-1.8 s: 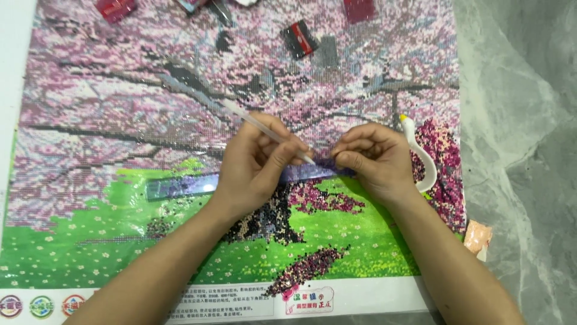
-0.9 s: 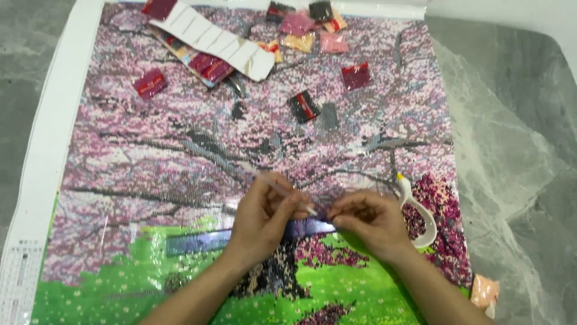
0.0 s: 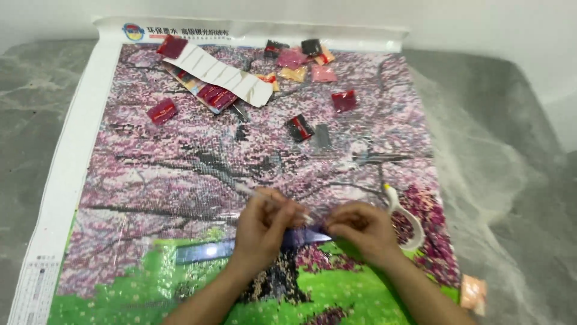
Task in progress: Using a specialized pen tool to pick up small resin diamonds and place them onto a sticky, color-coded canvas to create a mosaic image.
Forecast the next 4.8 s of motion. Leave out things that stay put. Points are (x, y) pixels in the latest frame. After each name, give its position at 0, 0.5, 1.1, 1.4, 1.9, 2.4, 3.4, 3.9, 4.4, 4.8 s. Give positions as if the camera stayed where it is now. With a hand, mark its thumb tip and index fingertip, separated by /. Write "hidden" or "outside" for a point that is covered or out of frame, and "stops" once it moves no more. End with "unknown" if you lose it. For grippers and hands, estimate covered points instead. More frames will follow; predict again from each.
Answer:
translucent white diamond pen: (274, 202) (290, 215) (287, 211) (293, 220) (315, 297) (330, 299) (342, 296) (343, 296) (335, 286) (339, 292)
transparent blue ruler: (254, 244) (254, 244) (254, 244) (266, 255) (284, 261) stops
left hand: (289, 205)/(288, 204) (300, 218)/(299, 219) (294, 208)/(291, 211) (300, 221)/(298, 219) (340, 313)/(337, 303) (345, 318)/(350, 314) (357, 308)/(356, 299) stops
right hand: (330, 229)/(329, 220) (325, 228)/(325, 225) (331, 223)/(330, 220) (334, 251)/(332, 238) (378, 314)/(376, 294) (382, 323)/(379, 312) (382, 304)/(382, 299) stops

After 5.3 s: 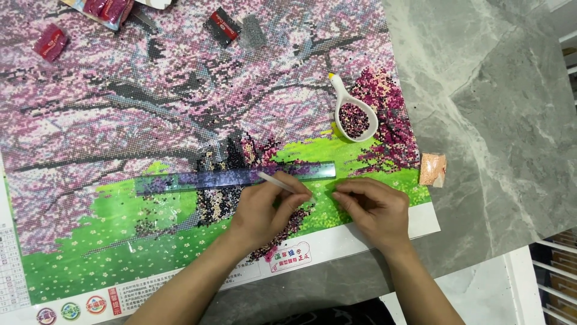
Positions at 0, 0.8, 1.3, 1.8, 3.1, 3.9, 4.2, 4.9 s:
translucent white diamond pen: (285, 186) (212, 223) (215, 241) (219, 245) (226, 261) (237, 253) (230, 263) (233, 259)
left hand: (305, 196)/(307, 192) (230, 240)/(231, 225) (238, 257)/(236, 241) (244, 260)/(243, 248) (258, 277)/(250, 264) (263, 272)/(260, 257) (261, 277)/(252, 265) (262, 273)/(254, 260)
right hand: (335, 196)/(337, 188) (336, 207)/(337, 191) (290, 273)/(295, 252) (293, 277)/(298, 267) (303, 294)/(306, 277) (303, 296)/(306, 277) (303, 295)/(309, 276) (303, 293)/(311, 272)

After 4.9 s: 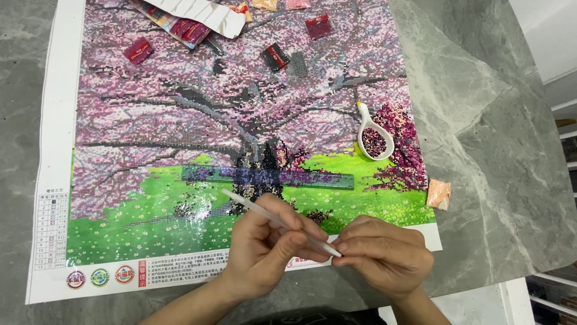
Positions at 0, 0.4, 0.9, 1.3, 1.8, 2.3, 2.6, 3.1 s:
translucent white diamond pen: (281, 223) (282, 225) (287, 234) (289, 232) (284, 225) (262, 128) (278, 126) (282, 137)
left hand: (304, 236)/(297, 228) (305, 239)/(298, 230) (307, 251)/(302, 240) (311, 251)/(305, 240) (304, 241)/(300, 231) (287, 131)/(287, 133) (298, 135)/(297, 129) (298, 142)/(299, 135)
right hand: (331, 263)/(340, 246) (330, 265)/(341, 248) (336, 287)/(346, 262) (335, 285)/(345, 261) (334, 277)/(345, 252) (332, 165)/(334, 154) (328, 157)/(325, 151) (330, 155)/(320, 152)

